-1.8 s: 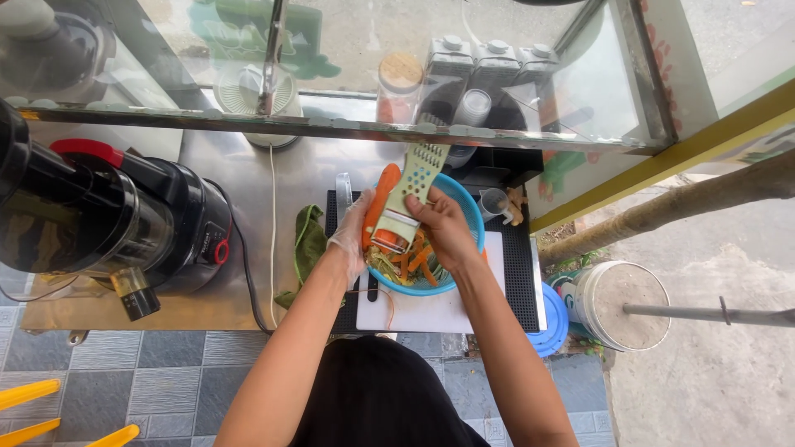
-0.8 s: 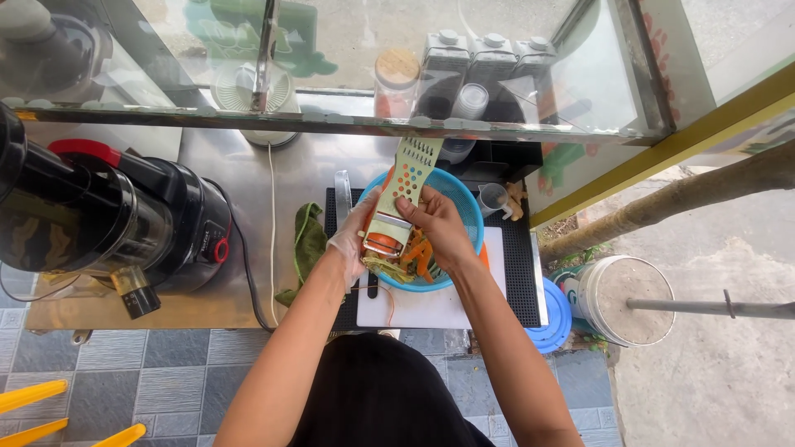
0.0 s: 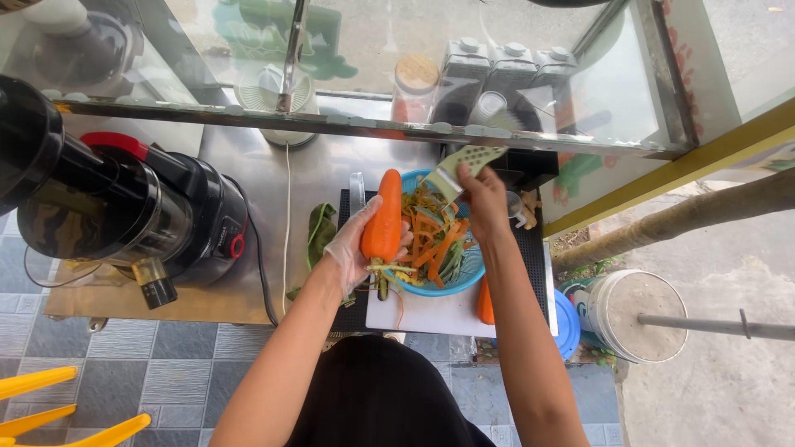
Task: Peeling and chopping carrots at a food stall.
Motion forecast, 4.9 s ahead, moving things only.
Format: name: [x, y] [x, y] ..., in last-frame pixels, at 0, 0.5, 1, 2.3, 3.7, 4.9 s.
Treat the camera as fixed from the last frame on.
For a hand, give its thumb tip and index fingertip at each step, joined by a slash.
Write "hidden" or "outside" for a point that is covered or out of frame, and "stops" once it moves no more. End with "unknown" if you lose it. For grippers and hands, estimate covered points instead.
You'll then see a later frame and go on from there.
large thick carrot: [384, 219] [400, 239] [391, 213] [394, 240] [392, 238] [385, 229]
pale green peeler-grater: [462, 166] [461, 149] [420, 194] [481, 155] [445, 154] [456, 165]
left hand: [376, 196]/[395, 210] [393, 214]/[415, 229] [384, 192]/[407, 206] [377, 212]/[403, 242] [384, 212]/[405, 232] [373, 207]/[395, 227]
right hand: [460, 168]/[455, 169] [456, 157]/[453, 159] [417, 197]/[411, 191] [471, 162]/[476, 163] [436, 166]/[434, 170] [446, 177]/[446, 176]

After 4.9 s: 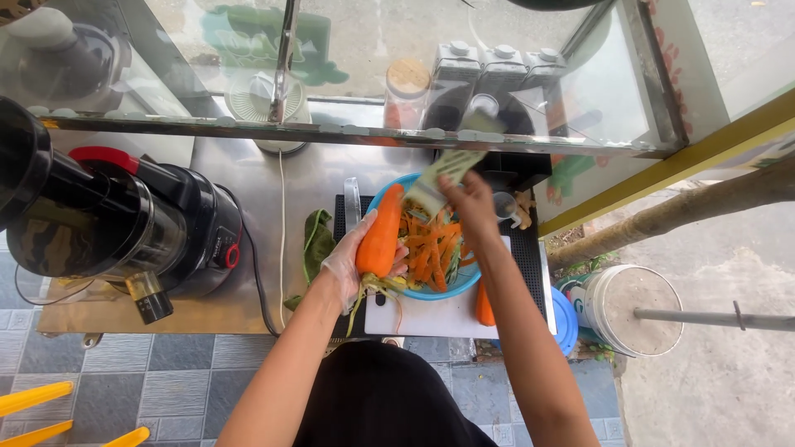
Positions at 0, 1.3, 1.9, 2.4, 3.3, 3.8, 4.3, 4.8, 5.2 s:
large thick carrot: [381, 232] [259, 208] [299, 202] [357, 225] [349, 226] [343, 227] [335, 229] [350, 218] [374, 236]
pale green peeler-grater: [451, 168] [439, 199] stops
wooden-handled knife: [352, 209] [351, 228] [388, 254] [402, 286] [407, 293] [395, 275] [390, 268] [401, 277] [422, 279]
left hand: [369, 211]/[391, 230] [245, 199]/[269, 197] [277, 190]/[306, 186] [373, 206]/[377, 207] [365, 204]/[371, 209] [356, 213]/[361, 211] [351, 219]/[350, 216] [359, 212]/[363, 204] [362, 268]/[372, 230]
right hand: [442, 180]/[441, 178] [343, 258]/[349, 231] [383, 256]/[377, 246] [401, 269]/[400, 243] [395, 245]/[400, 222] [388, 243]/[389, 225] [389, 239]/[383, 244] [409, 249]/[388, 261] [404, 243]/[404, 215]

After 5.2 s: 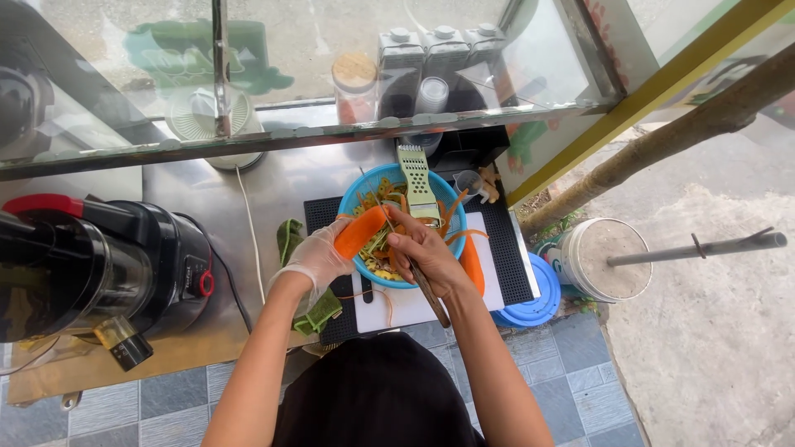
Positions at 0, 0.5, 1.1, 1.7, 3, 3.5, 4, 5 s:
large thick carrot: [359, 232] [354, 250] [334, 236] [288, 234] [348, 236] [448, 265] [438, 273] [438, 273]
slender peeled carrot: [472, 263] [472, 263] [472, 263] [472, 263] [472, 263] [468, 269] [381, 221] [216, 261]
wooden-handled knife: [416, 267] [393, 257] [485, 258] [410, 239] [390, 225] [475, 253] [431, 221] [305, 255]
blue plastic basket of peels: [402, 226] [402, 226] [402, 226] [340, 204] [286, 205] stops
left hand: [353, 266]/[357, 227] [342, 281]/[352, 243] [358, 243]/[343, 226] [312, 236]/[299, 220] [372, 249]/[354, 222] [457, 282]/[422, 247] [402, 216]/[400, 206] [250, 282]/[227, 240]
right hand: [392, 235]/[387, 207] [378, 240]/[369, 236] [473, 251]/[475, 235] [391, 233]/[401, 226] [368, 216]/[364, 223] [464, 267]/[481, 265] [428, 191]/[408, 211] [250, 219]/[271, 234]

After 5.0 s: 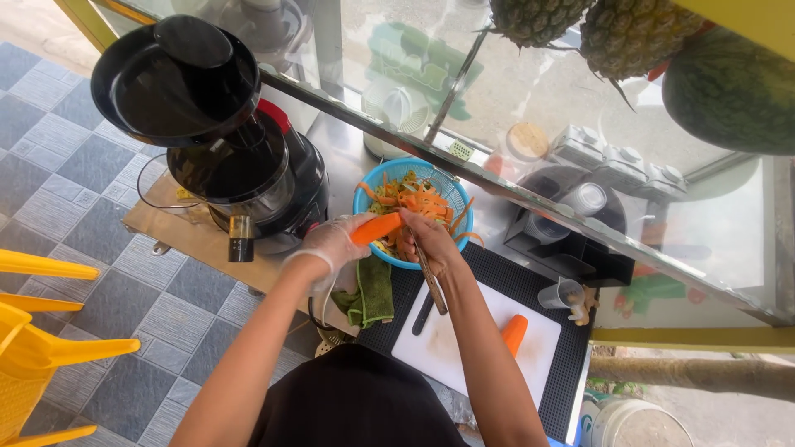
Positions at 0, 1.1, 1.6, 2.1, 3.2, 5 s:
slender peeled carrot: [375, 228] [346, 207] [341, 228] [343, 229] [505, 337] [500, 336]
wooden-handled knife: [422, 263] [390, 246] [369, 222] [385, 256] [556, 361] [472, 296]
left hand: [372, 256]/[373, 213] [351, 191]/[355, 199] [344, 203]/[369, 202] [340, 211]/[363, 217] [509, 370]/[499, 321] [525, 88]/[529, 69]
right hand: [403, 209]/[407, 230] [386, 206]/[381, 194] [363, 225]/[373, 202] [372, 225]/[372, 211] [538, 359]/[534, 358] unknown

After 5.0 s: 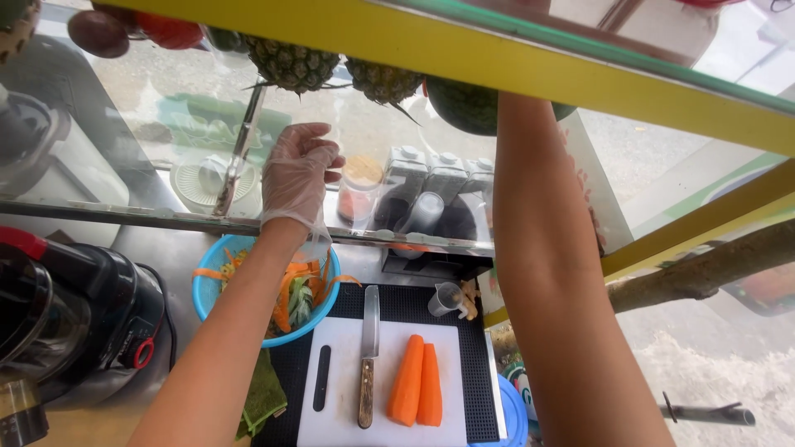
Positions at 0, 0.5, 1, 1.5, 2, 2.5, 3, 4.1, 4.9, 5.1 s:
short carrot: hidden [444, 133] [236, 338] [250, 349] [271, 330] [266, 311] [276, 304] [257, 314] [252, 321] [261, 327]
pale green peeler-grater: [323, 205] [323, 205] [323, 205] [323, 205] [321, 207] [329, 192] [292, 278] [255, 283] [255, 281] [260, 273]
blue plastic basket of peels: [268, 284] [268, 284] [294, 293] [296, 305] [306, 303] stops
left hand: [331, 146]/[328, 128] [346, 161]/[352, 148] [247, 351]/[252, 324] [270, 342]/[271, 337] [272, 313]/[275, 315] [257, 288]/[275, 295] [260, 290]/[288, 289] [234, 288]/[257, 288] [229, 296]/[255, 298] [244, 306]/[269, 308]

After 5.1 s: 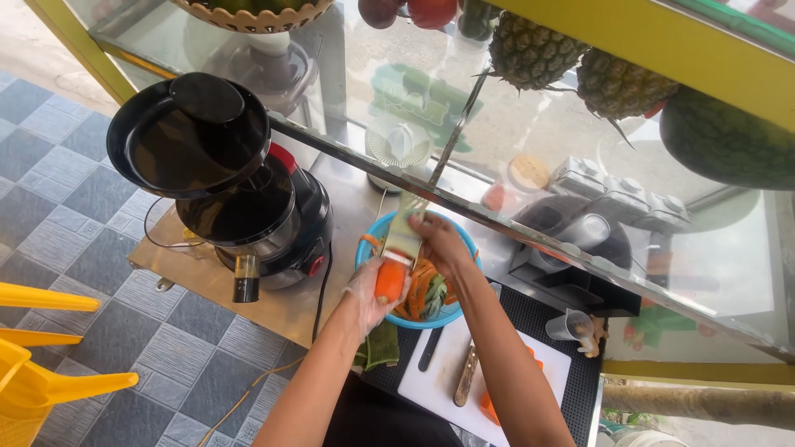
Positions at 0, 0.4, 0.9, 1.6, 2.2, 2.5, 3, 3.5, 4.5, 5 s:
pale green peeler-grater: [406, 228] [424, 219] [422, 215] [400, 231] [413, 236] [434, 212] [409, 237] [468, 193] [417, 233] [466, 188]
left hand: [386, 250]/[402, 260] [371, 243]/[388, 250] [381, 252]/[402, 267] [385, 246]/[401, 252] [384, 240]/[402, 248] [393, 255]/[413, 271] [384, 241]/[402, 249] [385, 243]/[406, 255] [394, 239]/[409, 244] [384, 247]/[408, 258]
right hand: [415, 214]/[408, 216] [432, 214]/[428, 213] [431, 206]/[427, 210] [411, 218]/[402, 217] [422, 224]/[415, 221] [437, 205]/[433, 206] [417, 228]/[408, 223] [458, 207]/[460, 205] [422, 222]/[412, 218] [459, 201]/[463, 202]

